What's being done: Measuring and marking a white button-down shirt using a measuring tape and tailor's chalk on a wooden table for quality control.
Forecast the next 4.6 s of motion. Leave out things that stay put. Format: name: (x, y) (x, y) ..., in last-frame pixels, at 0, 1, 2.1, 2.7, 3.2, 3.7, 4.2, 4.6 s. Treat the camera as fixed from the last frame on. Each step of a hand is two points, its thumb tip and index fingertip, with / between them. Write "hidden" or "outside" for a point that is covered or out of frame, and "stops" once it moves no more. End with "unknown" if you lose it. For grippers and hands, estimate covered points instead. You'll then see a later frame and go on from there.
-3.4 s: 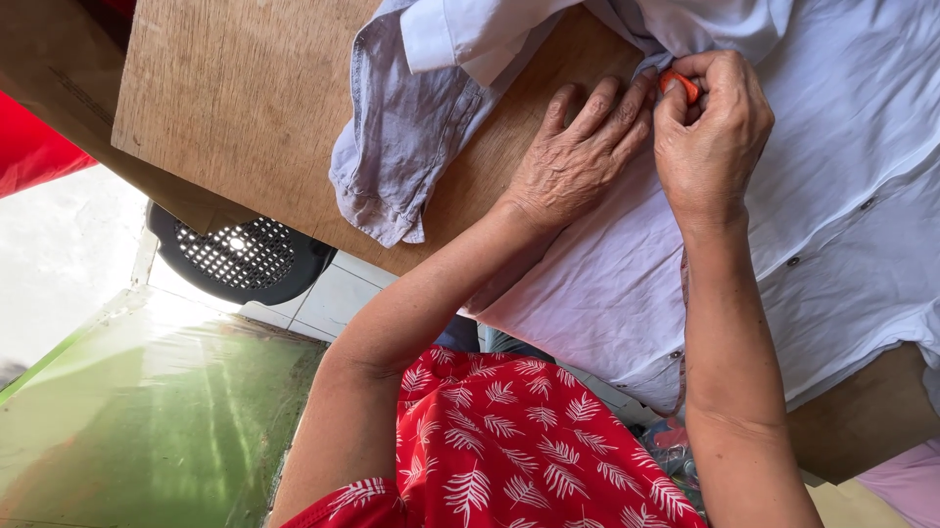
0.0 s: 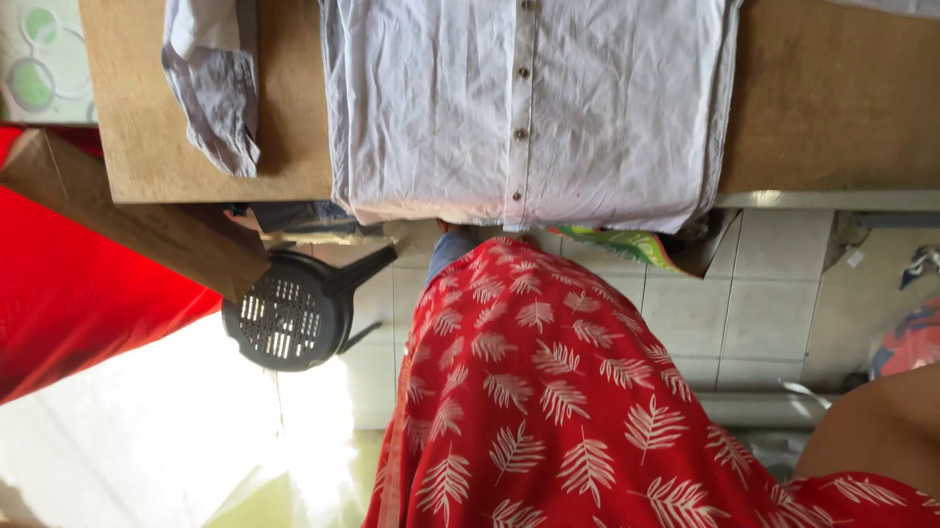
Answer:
white button-down shirt: (526, 59) (526, 59) (536, 24) (532, 23) (539, 24) stops
left hand: (151, 312)/(154, 311) (109, 342)/(127, 342) (339, 43)/(329, 42) (335, 36)/(324, 43) (348, 39)/(348, 33) (356, 28)/(351, 32) (349, 25)/(347, 23) (354, 42)/(331, 28)

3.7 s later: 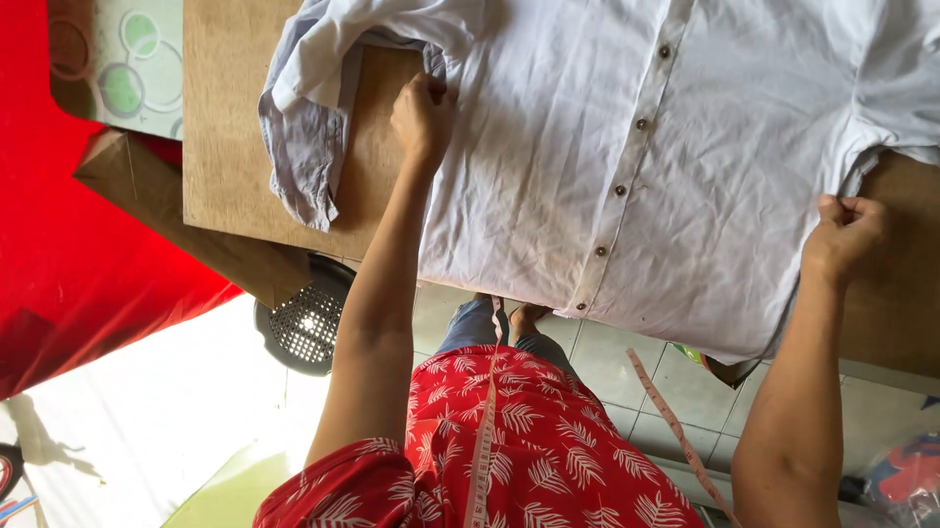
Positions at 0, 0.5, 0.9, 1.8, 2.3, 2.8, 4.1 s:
orange tailor's chalk: hidden hidden hidden hidden hidden (631, 197) (429, 67)
left hand: (450, 92)/(444, 93) (444, 89)/(442, 85) (446, 107)/(427, 93) (449, 133)/(451, 112) (463, 155)/(448, 117) (442, 144)/(436, 126) (444, 149)/(423, 125)
right hand: (834, 199)/(845, 199) (842, 213)/(848, 211) (841, 216)/(846, 208) (835, 224)/(833, 185) (834, 224)/(838, 196) (620, 203)/(633, 188) (432, 67)/(429, 60)

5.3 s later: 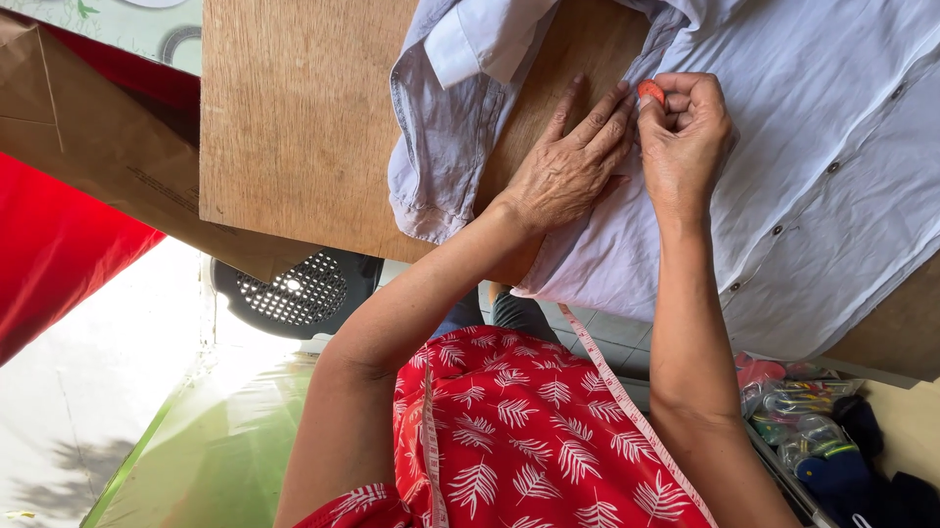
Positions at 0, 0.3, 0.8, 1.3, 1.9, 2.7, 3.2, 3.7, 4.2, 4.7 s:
orange tailor's chalk: (651, 92) (670, 93) (635, 141) (626, 141) (614, 188) (609, 186) (591, 226) (582, 228) (585, 251) (564, 265)
left hand: (623, 166)/(637, 117) (608, 156)/(633, 117) (598, 197)/(616, 166) (592, 202)/(608, 178) (584, 238)/(597, 228) (570, 248)/(586, 234) (563, 270)/(577, 261) (560, 272)/(578, 260) (552, 288)/(566, 276) (540, 299)/(562, 284)
right hand: (652, 95)/(659, 86) (668, 97)/(677, 91) (633, 141)/(644, 136) (631, 143)/(635, 139) (615, 190)/(625, 181) (611, 185)/(618, 183) (594, 229)/(602, 220) (587, 234)/(592, 225) (588, 253)/(595, 245) (568, 269)/(573, 261)

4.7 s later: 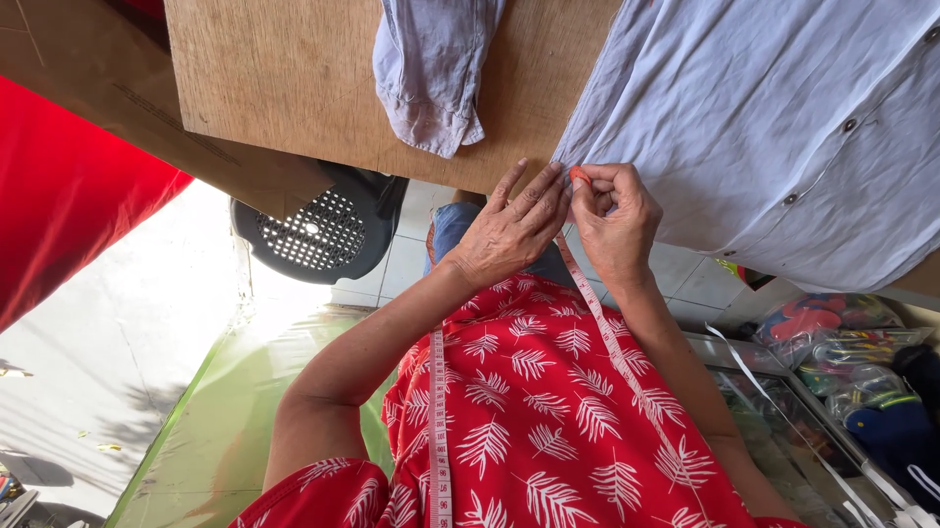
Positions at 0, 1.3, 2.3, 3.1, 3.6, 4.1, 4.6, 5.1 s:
white button-down shirt: (844, 88) (844, 88) outside (844, 17) (849, 21) (863, 28) (864, 14) (861, 1)
left hand: (549, 210)/(574, 192) (637, 30)/outside (925, 236)/outside outside outside outside outside outside
right hand: (584, 180)/(589, 170) (825, 198)/(818, 190) (900, 267)/(909, 264) outside outside outside outside outside

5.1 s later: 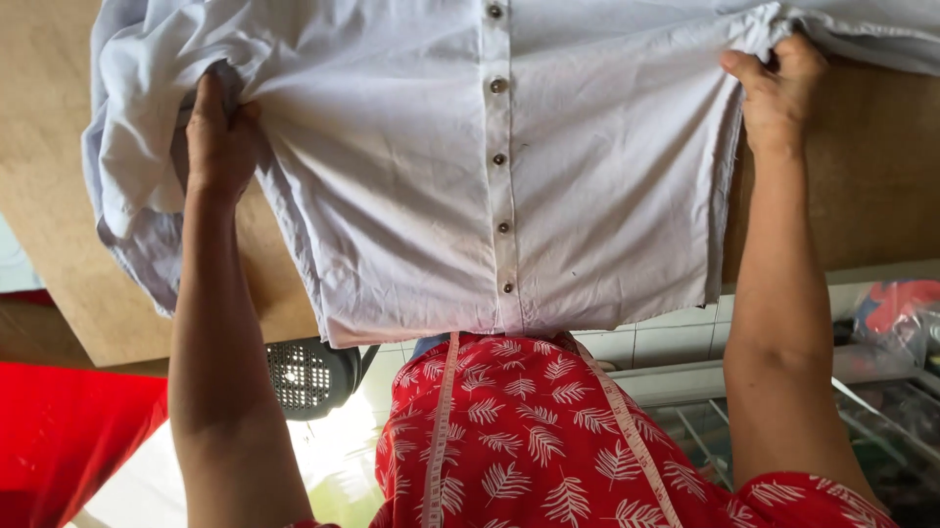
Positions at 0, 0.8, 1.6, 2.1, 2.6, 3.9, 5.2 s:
white button-down shirt: (498, 95) (505, 91) (508, 89) (481, 119) (499, 106) (470, 115) (495, 107)
left hand: (249, 108)/(234, 76) (223, 76)/(222, 67) (245, 112)/(231, 116) (273, 248)/(270, 241) (273, 280)/(256, 285) (303, 296)/(297, 300) (299, 238)/(293, 245)
right hand: (721, 53)/(747, 58) (739, 10)/(750, 1) unknown

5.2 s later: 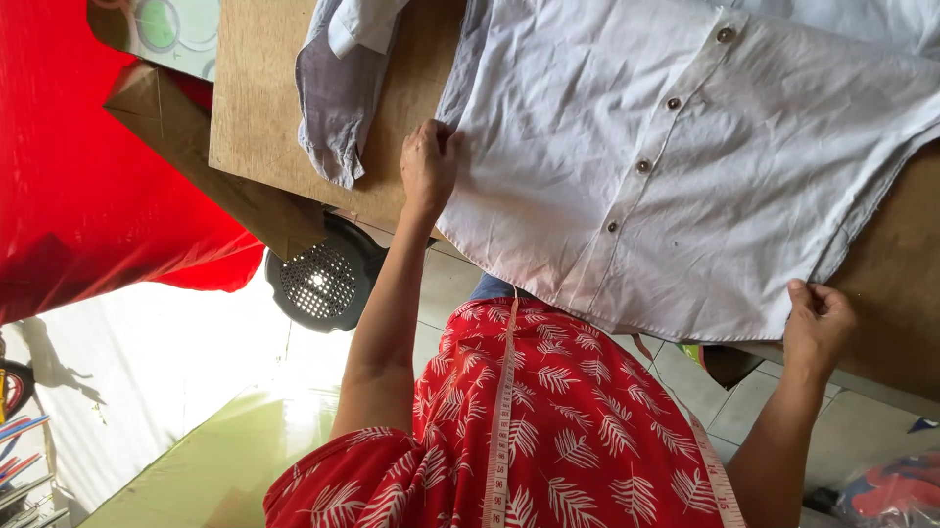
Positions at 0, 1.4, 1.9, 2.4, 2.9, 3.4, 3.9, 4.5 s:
white button-down shirt: (679, 103) (677, 99) (689, 95) (756, 78) (777, 93) (777, 101) (775, 105) (769, 109)
left hand: (456, 134)/(446, 139) (469, 83)/(465, 88) (528, 103)/(503, 43) (825, 199)/(870, 155) (828, 214)/(872, 174) (832, 214)/(874, 174) (778, 325)/(822, 297) (774, 328)/(829, 310)
right hand: (794, 281)/(798, 288) (836, 229)/(848, 234) (818, 243)/(836, 248) (773, 306)/(773, 312) (776, 322)/(768, 330) (774, 330)/(764, 342) (773, 330)/(768, 340) (804, 343)/(819, 349)

